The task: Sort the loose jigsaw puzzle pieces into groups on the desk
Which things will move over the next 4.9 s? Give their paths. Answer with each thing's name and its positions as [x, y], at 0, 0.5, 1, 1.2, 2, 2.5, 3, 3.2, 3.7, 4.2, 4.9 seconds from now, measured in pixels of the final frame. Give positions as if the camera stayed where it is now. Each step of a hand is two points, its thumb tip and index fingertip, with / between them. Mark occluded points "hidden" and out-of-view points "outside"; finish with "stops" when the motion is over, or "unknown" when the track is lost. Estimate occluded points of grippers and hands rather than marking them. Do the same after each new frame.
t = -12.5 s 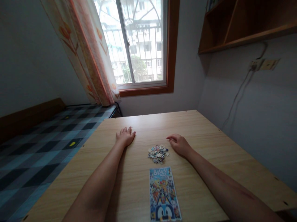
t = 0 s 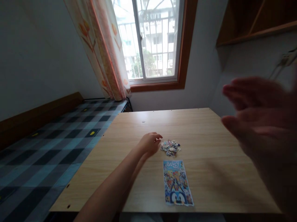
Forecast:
small blue jigsaw piece: hidden hidden hidden hidden [161, 138] [155, 143] stops
left hand: [159, 141]/[163, 139] [162, 144]/[164, 143] [158, 142]/[160, 142] [155, 140]/[158, 140] [159, 139]/[161, 140] [141, 134]/[140, 134] [135, 127]/[136, 127] [135, 123]/[136, 123] [139, 121]/[140, 122] stops

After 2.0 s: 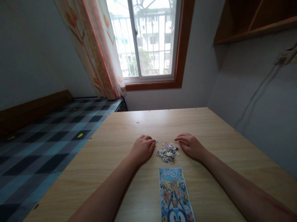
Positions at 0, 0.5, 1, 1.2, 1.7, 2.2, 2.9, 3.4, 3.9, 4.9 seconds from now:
small blue jigsaw piece: [156, 142] [150, 147] stops
left hand: [155, 143]/[156, 144] [134, 136]/[133, 137] [128, 129]/[129, 129] [128, 125]/[129, 125] [132, 123]/[134, 123] stops

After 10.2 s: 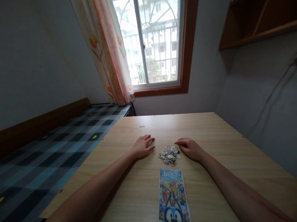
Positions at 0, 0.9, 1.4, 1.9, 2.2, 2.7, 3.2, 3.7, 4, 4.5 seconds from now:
left hand: [153, 146]/[154, 139] [151, 146]/[153, 141] [154, 147]/[156, 144] [164, 161]/[169, 149] [163, 160]/[169, 151] [156, 144]/[161, 142] [152, 140]/[156, 137] [152, 141]/[155, 144] [153, 145]/[155, 142] [150, 143]/[151, 144]
right hand: [179, 145]/[175, 145] [179, 148]/[174, 147] [179, 148]/[174, 145] [178, 148]/[176, 147] [177, 149]/[176, 147] [179, 144]/[177, 145] [185, 139]/[184, 140] [184, 143]/[180, 142] [176, 138]/[174, 138] [154, 127]/[154, 127]

